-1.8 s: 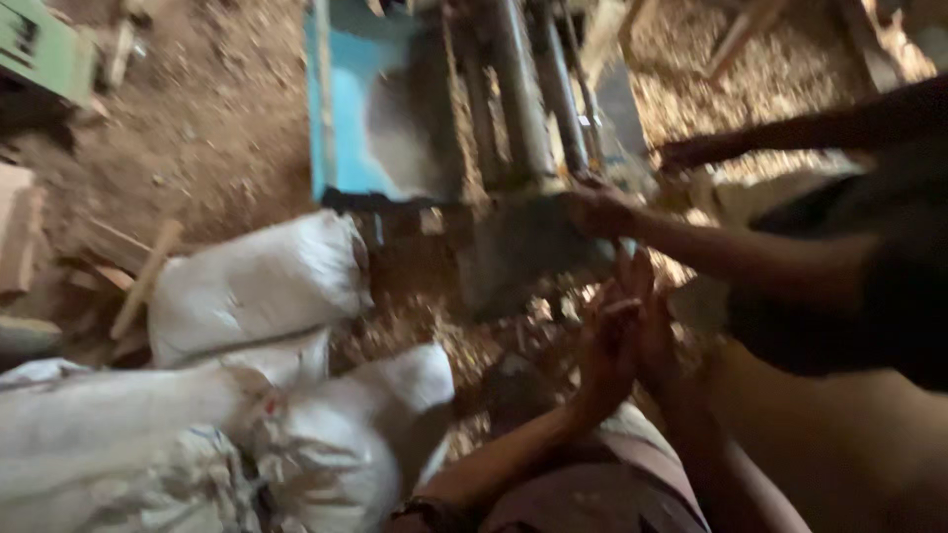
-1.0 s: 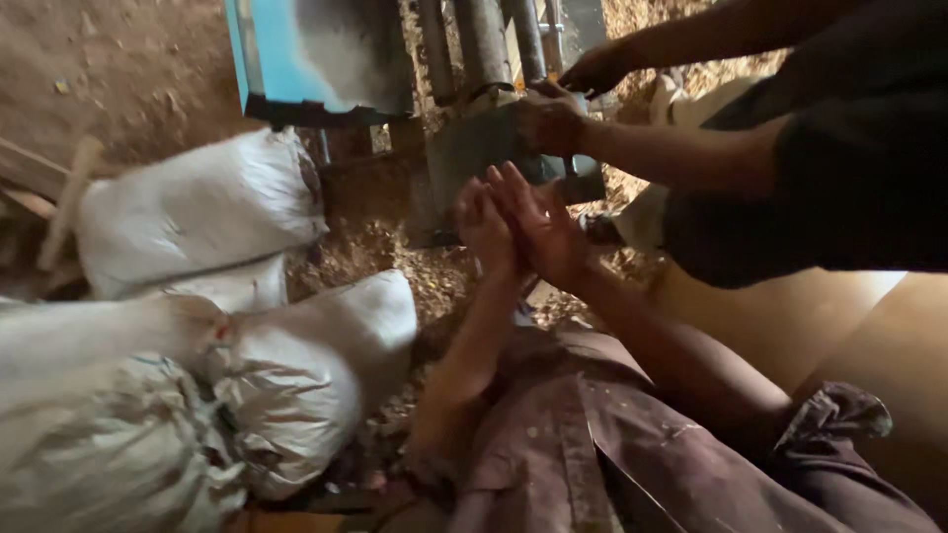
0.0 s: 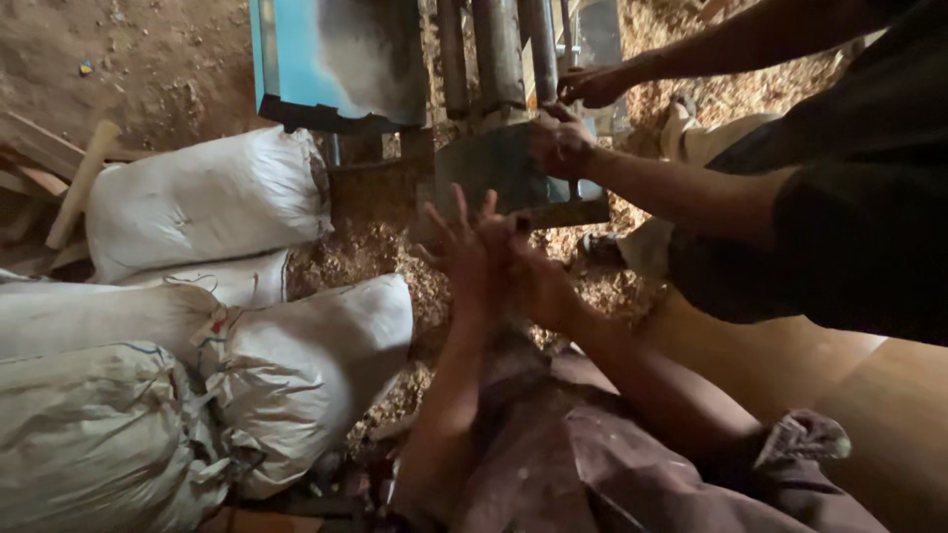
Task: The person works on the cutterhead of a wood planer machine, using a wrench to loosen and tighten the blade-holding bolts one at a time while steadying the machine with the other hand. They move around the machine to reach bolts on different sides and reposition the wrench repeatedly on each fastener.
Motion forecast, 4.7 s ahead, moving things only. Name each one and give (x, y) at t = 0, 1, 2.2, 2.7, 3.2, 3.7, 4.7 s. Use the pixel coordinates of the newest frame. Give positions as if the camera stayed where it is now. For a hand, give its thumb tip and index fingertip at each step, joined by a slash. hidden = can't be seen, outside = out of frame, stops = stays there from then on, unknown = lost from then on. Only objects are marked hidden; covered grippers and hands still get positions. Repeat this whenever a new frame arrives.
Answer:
reddish cloth rag: (507, 240) (467, 139) (488, 162) (517, 175) (512, 184) (507, 166) (444, 204)
left hand: (503, 220)/(491, 189) (483, 129)/(497, 123) (525, 150)/(496, 133) (489, 192)/(490, 168) (479, 198)/(482, 167) (477, 180)/(479, 159) (399, 179)/(401, 178)
right hand: (516, 244)/(488, 239) (513, 87)/(505, 82) outside (609, 56)/(605, 48) (569, 63)/(570, 70) unknown

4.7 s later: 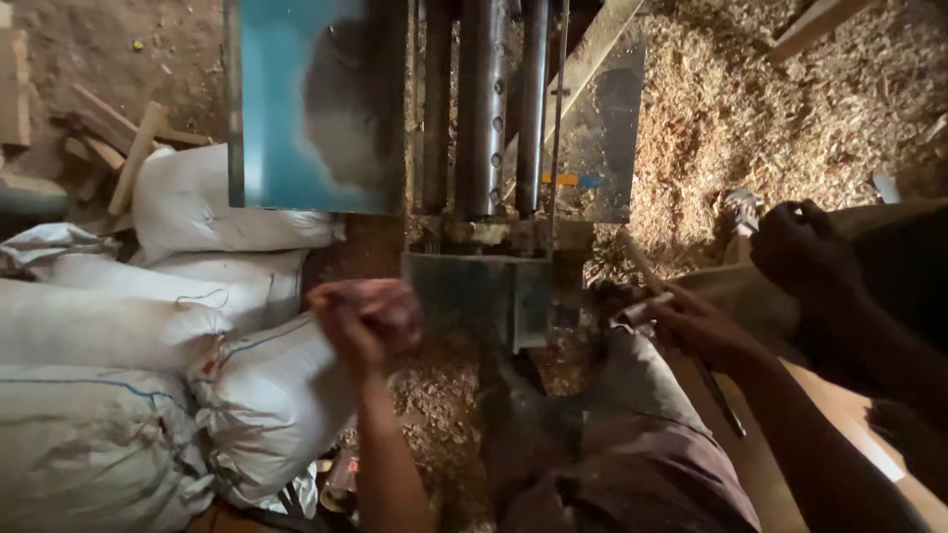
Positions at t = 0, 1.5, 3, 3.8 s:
reddish cloth rag: (379, 314) (455, 313) hidden hidden
steel T-handle wrench: (678, 329) (672, 56) (495, 19) hidden
steel cylindrical cutterhead with bolts: (481, 96) (480, 52) (462, 75) (465, 20)
left hand: (340, 287)/(345, 281) (505, 158)/(446, 147) (494, 155)/(463, 139) (474, 79)/(455, 77)
right hand: (655, 307)/(645, 299) (644, 81)/(649, 66) (484, 51)/(474, 61) (470, 94)/(457, 77)

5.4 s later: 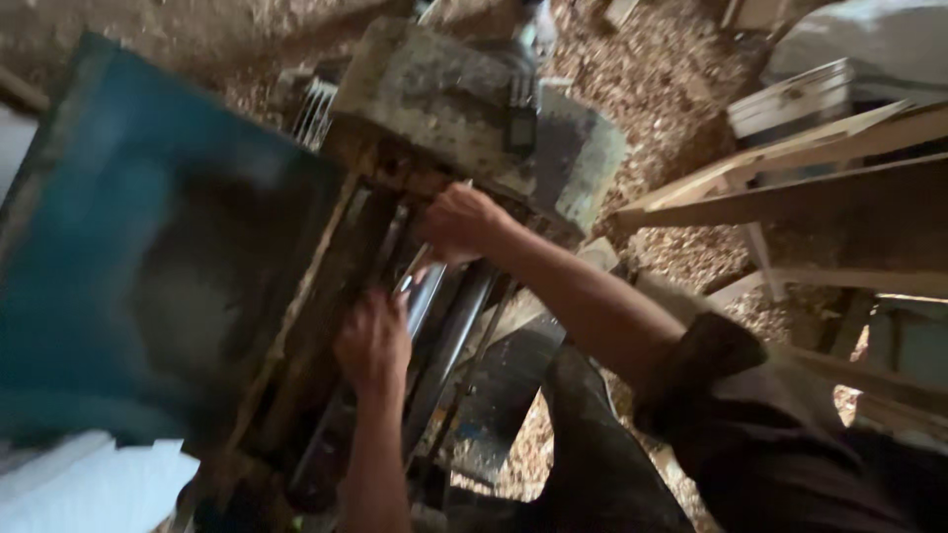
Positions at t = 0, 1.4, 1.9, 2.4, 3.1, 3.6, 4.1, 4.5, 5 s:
steel T-handle wrench: (421, 255) hidden hidden (439, 228) (443, 251) (428, 255) (427, 255) (440, 255) (458, 255)
steel cylindrical cutterhead with bolts: (382, 341) (408, 331) (413, 322) (418, 312) (399, 338) (391, 343) (395, 330) stops
left hand: (400, 289)/(374, 299) (396, 292)/(392, 289) unknown

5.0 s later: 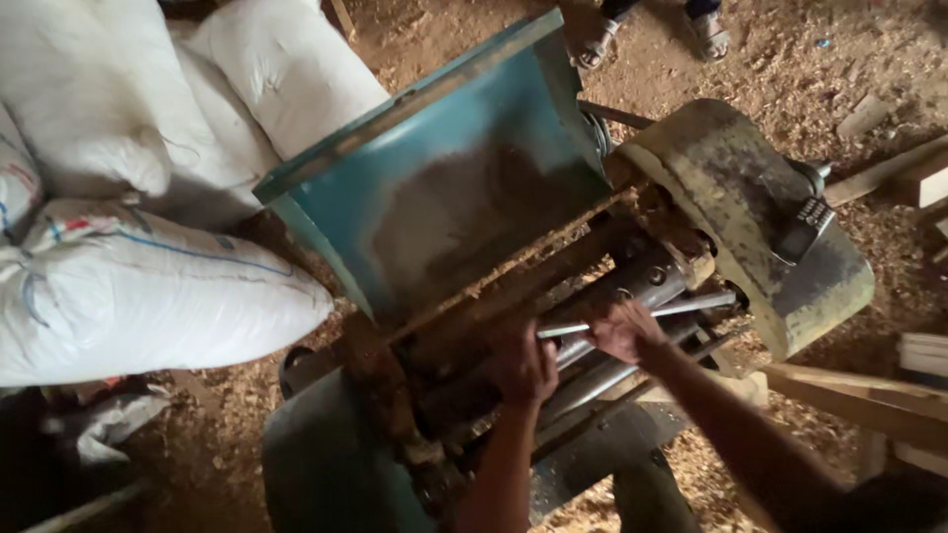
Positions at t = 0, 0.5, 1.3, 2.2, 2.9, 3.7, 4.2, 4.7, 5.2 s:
steel T-handle wrench: (637, 315) (634, 315) (633, 310) (645, 422) (681, 377) (646, 469) (598, 470) (495, 530) (576, 459)
right hand: (590, 327)/(587, 313) (583, 330)/(579, 312) (574, 316)/(557, 300) (579, 415)/(579, 413) (664, 331)/(653, 346) (620, 423)/(607, 418) (615, 445)/(598, 442) (633, 434)/(635, 426) (596, 490)/(582, 481)

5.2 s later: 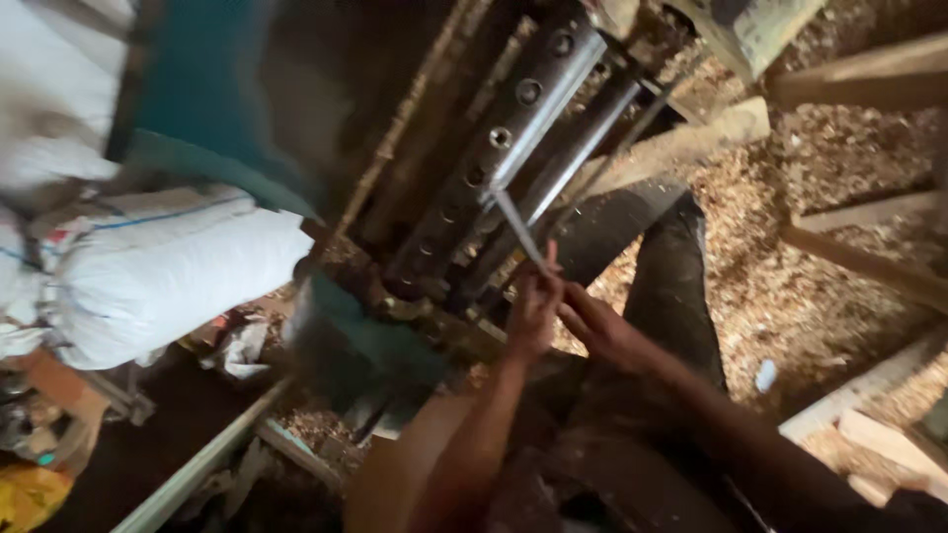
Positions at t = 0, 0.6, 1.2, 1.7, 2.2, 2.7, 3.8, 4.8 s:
steel T-handle wrench: (545, 269) (613, 199) (647, 133) (561, 193) (613, 205) (572, 241) (600, 101) (670, 250)
left hand: (555, 282)/(551, 260) (423, 306)/(411, 295) (432, 305)/(425, 297) (395, 179)/(393, 157) unknown
right hand: (565, 292)/(559, 286) (580, 233)/(590, 249) (628, 189)/(631, 187) (579, 204)/(578, 194) (610, 222)/(610, 206) (598, 249)/(596, 229) (630, 152)/(623, 148) (683, 274)/(691, 272)

